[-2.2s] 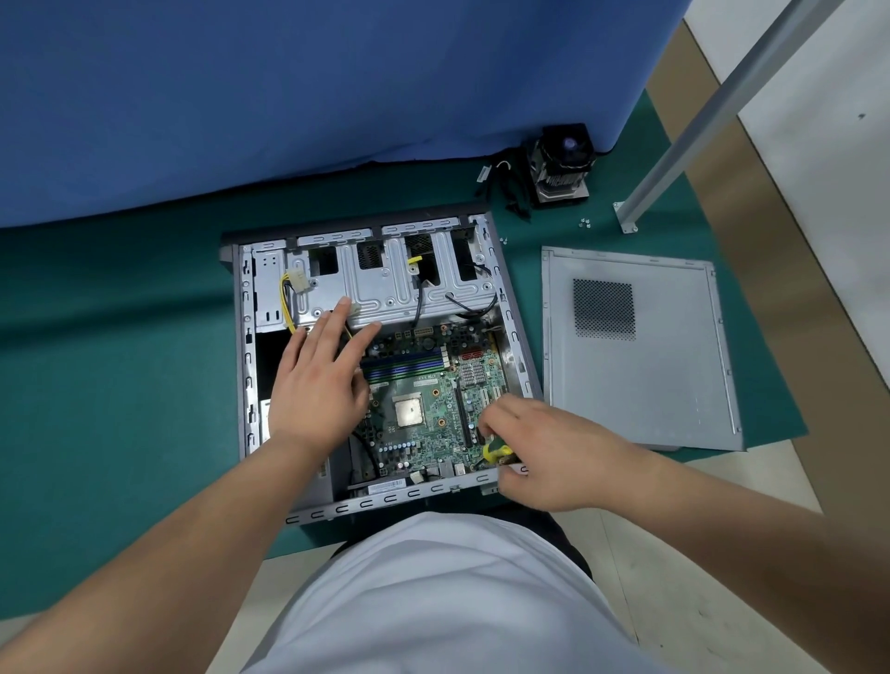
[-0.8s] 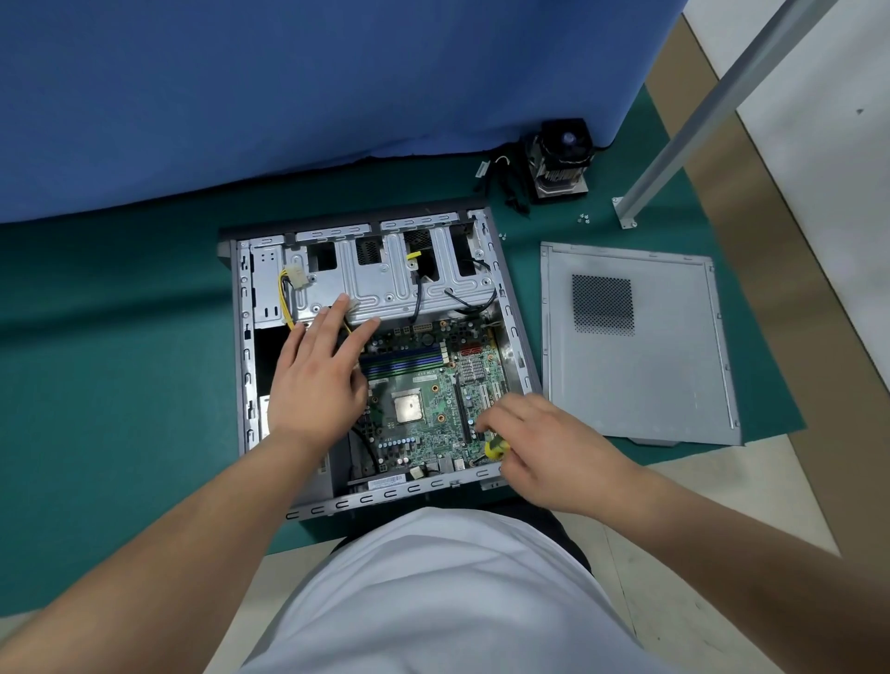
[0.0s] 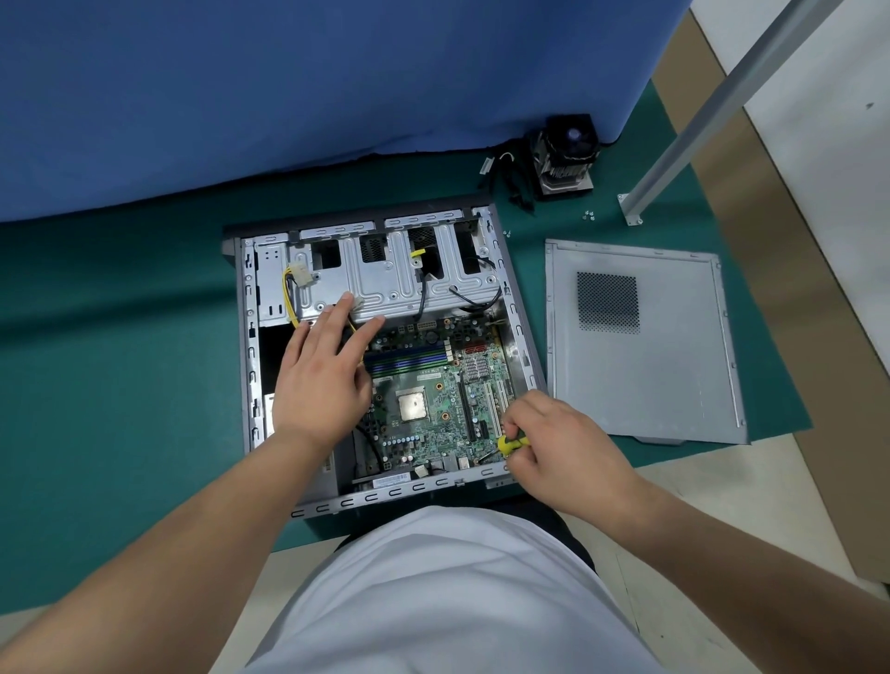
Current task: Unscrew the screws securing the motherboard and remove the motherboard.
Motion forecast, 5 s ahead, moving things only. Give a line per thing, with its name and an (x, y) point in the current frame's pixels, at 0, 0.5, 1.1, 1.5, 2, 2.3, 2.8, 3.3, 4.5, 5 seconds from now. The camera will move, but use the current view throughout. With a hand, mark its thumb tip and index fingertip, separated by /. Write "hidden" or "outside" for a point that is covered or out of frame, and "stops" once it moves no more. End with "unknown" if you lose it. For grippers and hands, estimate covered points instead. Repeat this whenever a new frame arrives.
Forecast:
yellow and green screwdriver: (510, 445) (521, 427) (498, 379) (493, 368) (563, 287) (503, 298) (519, 284) (532, 269) (528, 218) (565, 205)
small silver screw: hidden hidden (416, 399) (428, 381) hidden hidden hidden hidden hidden hidden
left hand: (355, 367)/(371, 315) (364, 372)/(376, 323) (425, 384)/(440, 382) (418, 394)/(433, 379) (428, 344)/(434, 337) (461, 319)/(474, 302) (482, 298)/(499, 283) (494, 247)/(504, 254) (456, 235)/(448, 196) (518, 267)/(520, 246)
right hand: (524, 450)/(511, 439) (534, 431)/(526, 419) (521, 387)/(516, 370) (506, 368)/(511, 340) (523, 283)/(516, 283) (462, 311)/(467, 298) (478, 296)/(485, 285) (514, 277)/(512, 263) (518, 231)/(520, 234) (556, 165)/(552, 169)

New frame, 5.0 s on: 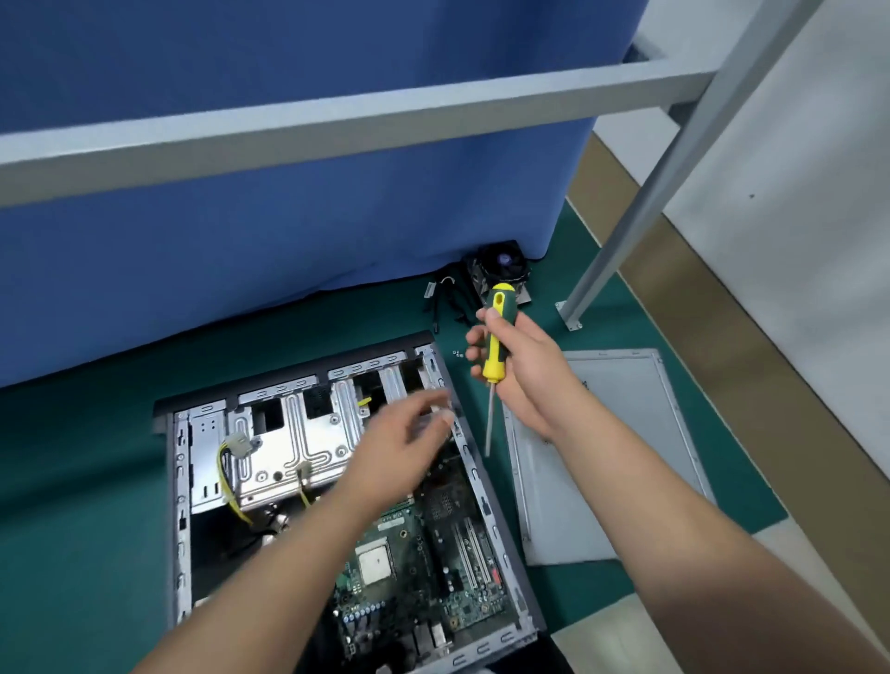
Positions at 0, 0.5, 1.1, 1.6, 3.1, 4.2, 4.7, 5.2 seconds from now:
yellow and green screwdriver: (496, 354) (444, 449) (464, 536) (487, 569) (497, 616) (485, 611) (491, 623) (491, 630)
left hand: (459, 422)/(460, 395) (404, 515)/(416, 519) (316, 531)/(325, 481) (316, 533)/(324, 475) (313, 534)/(324, 476) stops
right hand: (482, 319)/(478, 322) (428, 424)/(458, 399) (452, 541)/(456, 505) (471, 589)/(475, 551) (495, 629)/(481, 617) (488, 628)/(484, 602) (483, 630)/(466, 593) (495, 640)/(480, 612)

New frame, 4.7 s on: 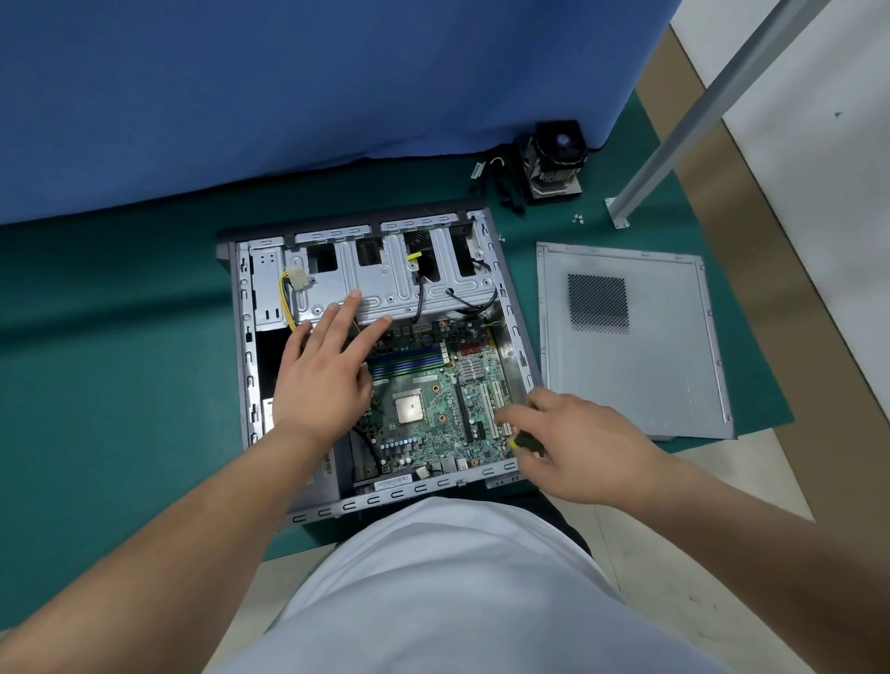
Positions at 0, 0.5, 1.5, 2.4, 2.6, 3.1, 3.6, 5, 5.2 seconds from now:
yellow and green screwdriver: (523, 442) (522, 447) (521, 438) (523, 441) (526, 418) (522, 365) (508, 355) (528, 271) (549, 240)
small silver screw: hidden hidden hidden hidden (488, 436) (436, 391) (424, 380) (484, 286) hidden
left hand: (358, 367)/(377, 314) (358, 367)/(378, 314) (358, 366)/(378, 313) (360, 366)/(378, 315) (365, 367)/(377, 320) (410, 386)/(419, 371) (419, 386)/(429, 377) (483, 285)/(475, 273) (454, 250)/(456, 246)
right hand: (516, 444)/(502, 420) (525, 454)/(512, 435) (518, 441)/(515, 422) (541, 449)/(524, 435) (545, 426)/(531, 408) (544, 368)/(538, 354) (529, 350)/(535, 329) (483, 291)/(489, 287) (509, 254)/(514, 255)

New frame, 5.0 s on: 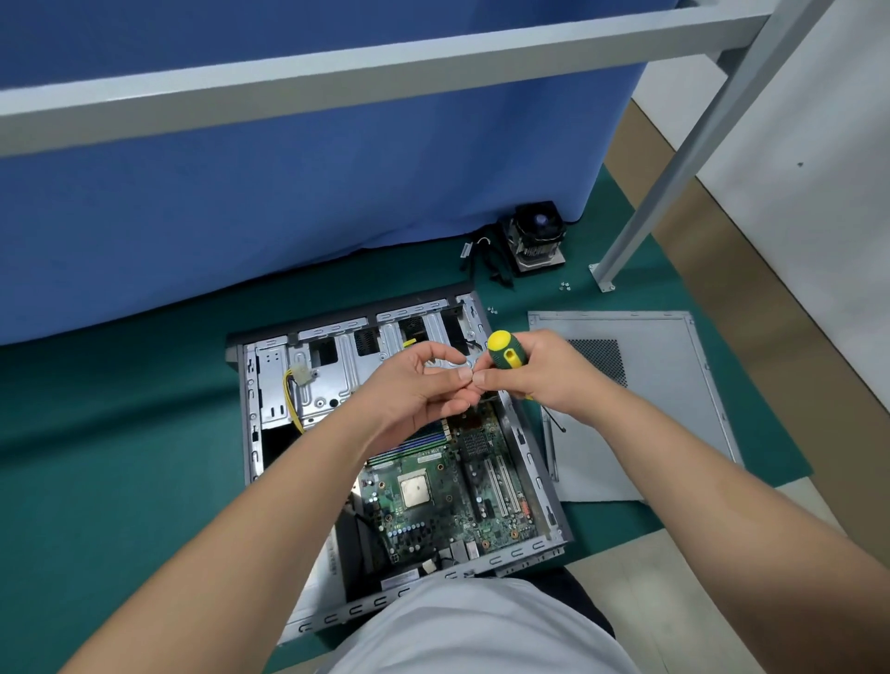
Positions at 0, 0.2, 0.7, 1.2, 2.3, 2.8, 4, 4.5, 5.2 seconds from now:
yellow and green screwdriver: (512, 359) (530, 324) (529, 297) (505, 292) (459, 351) (439, 406) (364, 434) stops
left hand: (470, 375)/(463, 361) (443, 340)/(445, 336) (417, 330)/(396, 290) (421, 342)/(395, 289) (438, 418)/(444, 414) (353, 444)/(337, 434) (301, 410)/(301, 381) stops
right hand: (472, 381)/(477, 376) (494, 341)/(500, 341) (514, 315)/(520, 315) (497, 305)/(499, 303) (447, 322)/(460, 316) (435, 394)/(451, 384) (371, 445)/(371, 418) stops

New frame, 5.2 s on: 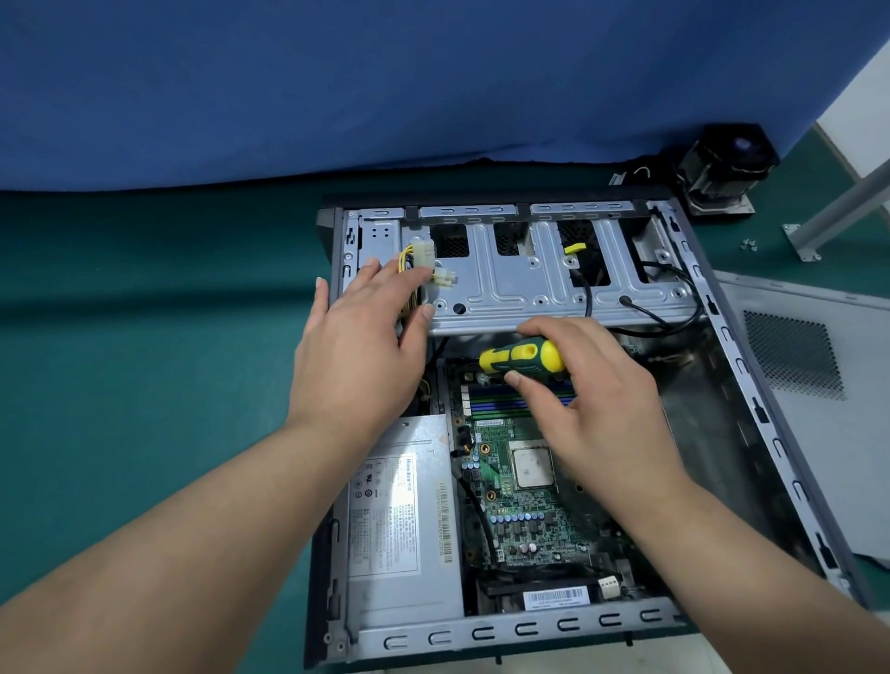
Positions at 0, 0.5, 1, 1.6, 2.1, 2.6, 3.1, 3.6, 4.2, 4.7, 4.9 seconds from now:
yellow and green screwdriver: (506, 359) (503, 352) (495, 348) (494, 347) (494, 348) (488, 348) (481, 349) (489, 355) (491, 353) stops
right hand: (517, 378)/(523, 332) (496, 365)/(518, 325) (507, 358)/(510, 325) (491, 338)/(519, 322) (494, 348)/(515, 323) (492, 351)/(503, 327) (476, 356)/(496, 326) (491, 354)/(522, 337) (496, 361)/(512, 327) stops

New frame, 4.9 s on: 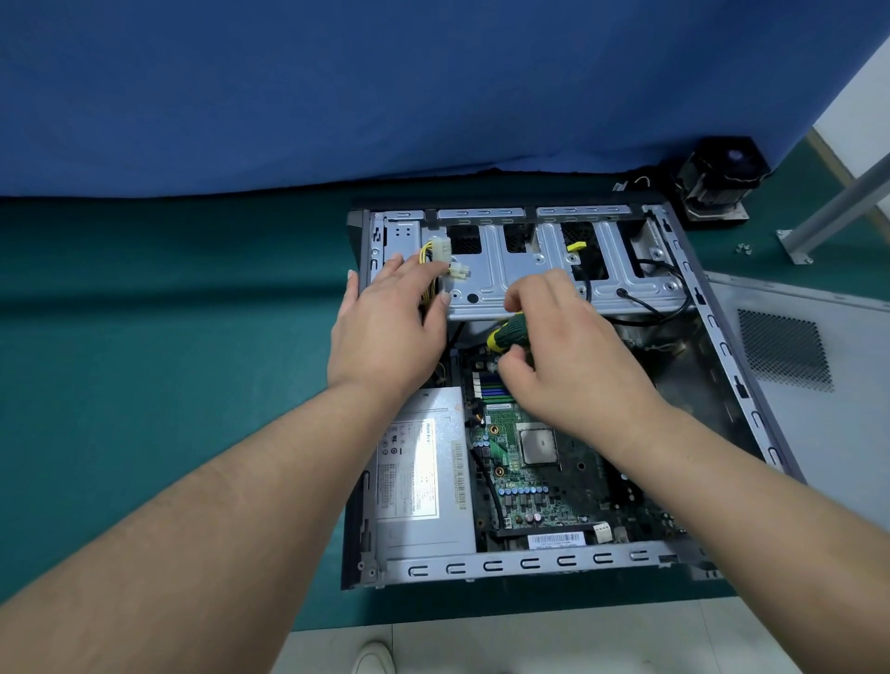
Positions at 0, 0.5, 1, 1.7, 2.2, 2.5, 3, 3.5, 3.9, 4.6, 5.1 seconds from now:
yellow and green screwdriver: (505, 335) (503, 336) (510, 339) (516, 345) (516, 342) (510, 338) (503, 334) (506, 336) (508, 339) (531, 343) (686, 356)
small silver screw: hidden hidden hidden hidden hidden hidden hidden hidden hidden (465, 354) (560, 361)
left hand: (438, 290)/(440, 260) (439, 290)/(441, 260) (439, 290)/(441, 260) (438, 290)/(441, 258) (438, 290)/(442, 260) (437, 290)/(441, 260) (437, 290)/(442, 260) (438, 291)/(440, 262) (438, 291)/(443, 261) (437, 291)/(440, 260) (464, 324)/(470, 283)
right hand: (508, 337)/(513, 312) (504, 328)/(518, 304) (530, 349)/(523, 338) (539, 357)/(530, 344) (540, 357)/(531, 343) (531, 355)/(514, 328) (511, 332)/(518, 301) (498, 324)/(522, 302) (521, 342)/(513, 331) (550, 353)/(544, 342) (720, 365)/(729, 350)

